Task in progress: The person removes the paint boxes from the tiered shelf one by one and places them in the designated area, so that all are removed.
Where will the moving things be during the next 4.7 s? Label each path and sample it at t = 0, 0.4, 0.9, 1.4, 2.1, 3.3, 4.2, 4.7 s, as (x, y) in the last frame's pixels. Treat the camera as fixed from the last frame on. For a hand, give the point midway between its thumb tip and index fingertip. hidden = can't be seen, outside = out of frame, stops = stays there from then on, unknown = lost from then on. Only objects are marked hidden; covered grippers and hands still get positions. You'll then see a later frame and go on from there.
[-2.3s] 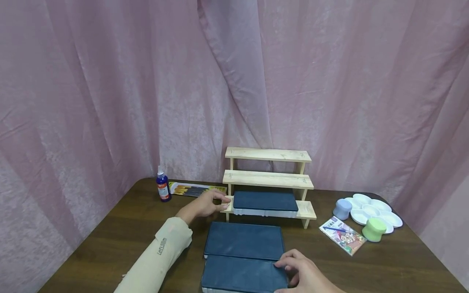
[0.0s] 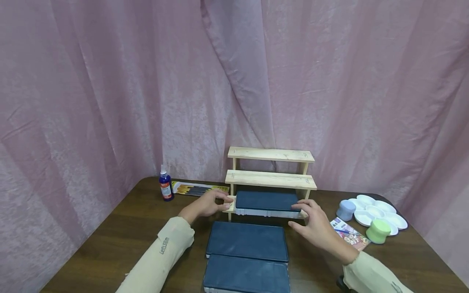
dark blue lidded paint box: (267, 203) (267, 203) (268, 202) (268, 203) (269, 203) (282, 210) (300, 220) (309, 225)
right hand: (288, 214) (286, 209) (283, 205) (281, 205) (283, 207) (300, 212) (319, 222) (329, 227)

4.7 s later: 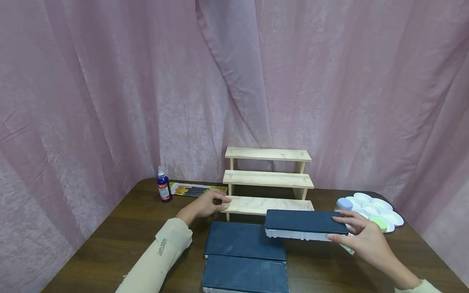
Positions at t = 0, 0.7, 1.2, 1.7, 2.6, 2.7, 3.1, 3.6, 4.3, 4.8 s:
dark blue lidded paint box: (306, 223) (316, 228) (326, 234) (334, 244) (341, 265) (340, 266) (339, 271) (337, 276) (334, 278) (333, 278)
right hand: (326, 225) (338, 229) (348, 235) (357, 243) (363, 261) (364, 262) (366, 271) (362, 276) stops

